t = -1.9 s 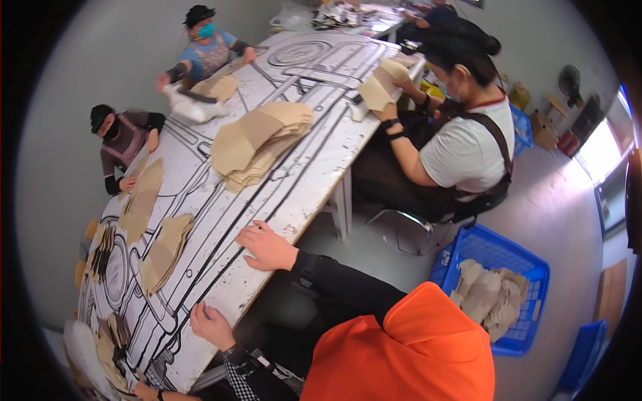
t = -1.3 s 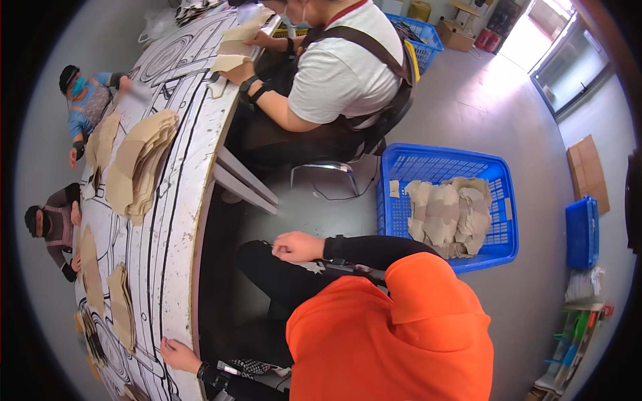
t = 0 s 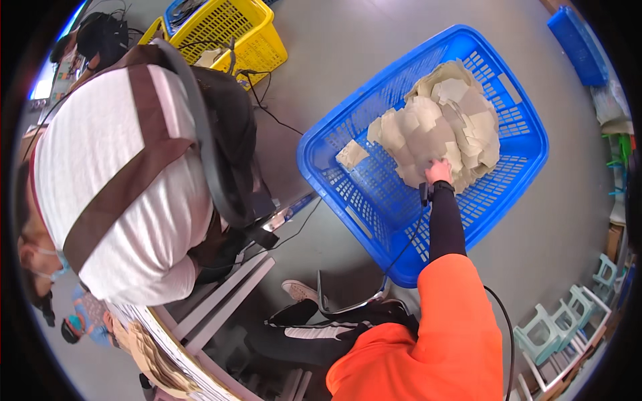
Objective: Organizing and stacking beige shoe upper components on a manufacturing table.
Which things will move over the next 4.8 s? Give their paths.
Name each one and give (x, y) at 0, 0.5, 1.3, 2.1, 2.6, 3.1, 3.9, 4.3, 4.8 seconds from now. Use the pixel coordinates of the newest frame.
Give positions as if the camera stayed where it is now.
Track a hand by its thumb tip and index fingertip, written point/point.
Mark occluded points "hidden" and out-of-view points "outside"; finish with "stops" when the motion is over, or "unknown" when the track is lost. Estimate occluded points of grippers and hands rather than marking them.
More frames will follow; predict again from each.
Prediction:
beige shoe upper pieces: (432, 138) (435, 136) (438, 134) (243, 396) (132, 367) (156, 372) (161, 376) stops
left hand: (286, 387)/(285, 387) (282, 384)/(282, 384) (326, 388)/(326, 384) (317, 387)/(312, 382) (332, 390)/(328, 385) (329, 395)/(322, 390) outside outside outside
right hand: (426, 171)/(430, 161) (431, 164)/(431, 156) (447, 130)/(451, 128) (230, 393)/(236, 396) (149, 372)/(137, 367) (178, 377)/(163, 374) (250, 391)/(242, 391) (247, 392)/(233, 396) (247, 393)/(238, 394)

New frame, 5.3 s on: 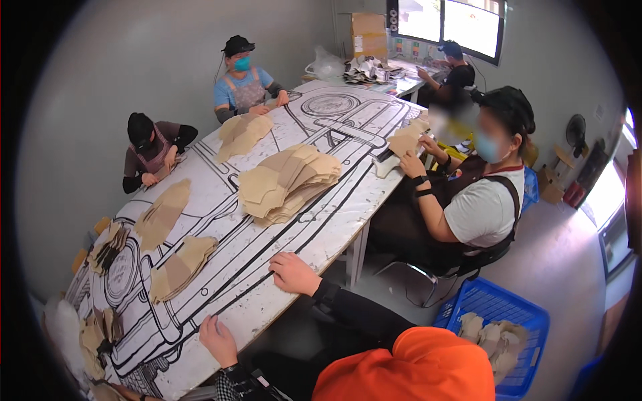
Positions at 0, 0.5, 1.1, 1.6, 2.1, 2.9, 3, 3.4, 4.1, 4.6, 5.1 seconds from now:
left hand: (220, 325)/(214, 319) (220, 323)/(212, 318) (219, 323)/(212, 319) (212, 329)/(197, 322) (218, 325)/(205, 318) (219, 327)/(209, 321) (219, 327)/(208, 321) (221, 327)/(207, 321) (222, 325)/(219, 324) (218, 325)/(206, 319) (217, 326)/(205, 319)
right hand: (277, 275)/(274, 270) (278, 272)/(273, 255) (276, 277)/(271, 258) (279, 279)/(273, 265) (280, 283)/(268, 268) (279, 277)/(272, 262) (281, 278)/(275, 262) (287, 276)/(279, 262) (285, 274)/(278, 258) (277, 275)/(270, 256) (277, 277)/(273, 265)

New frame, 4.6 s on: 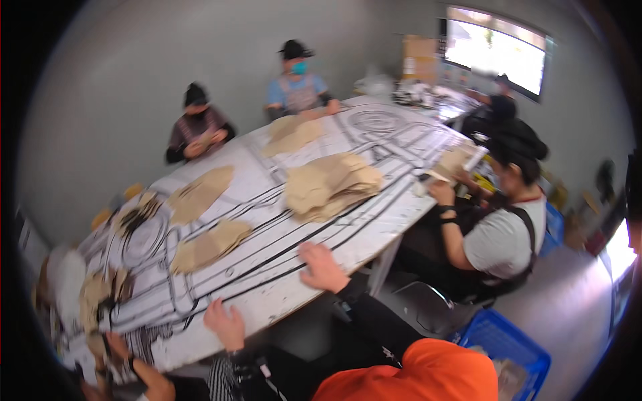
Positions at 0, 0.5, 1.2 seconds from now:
right hand: (303, 272)/(300, 252) (303, 273)/(302, 261) (368, 191)/(366, 190)

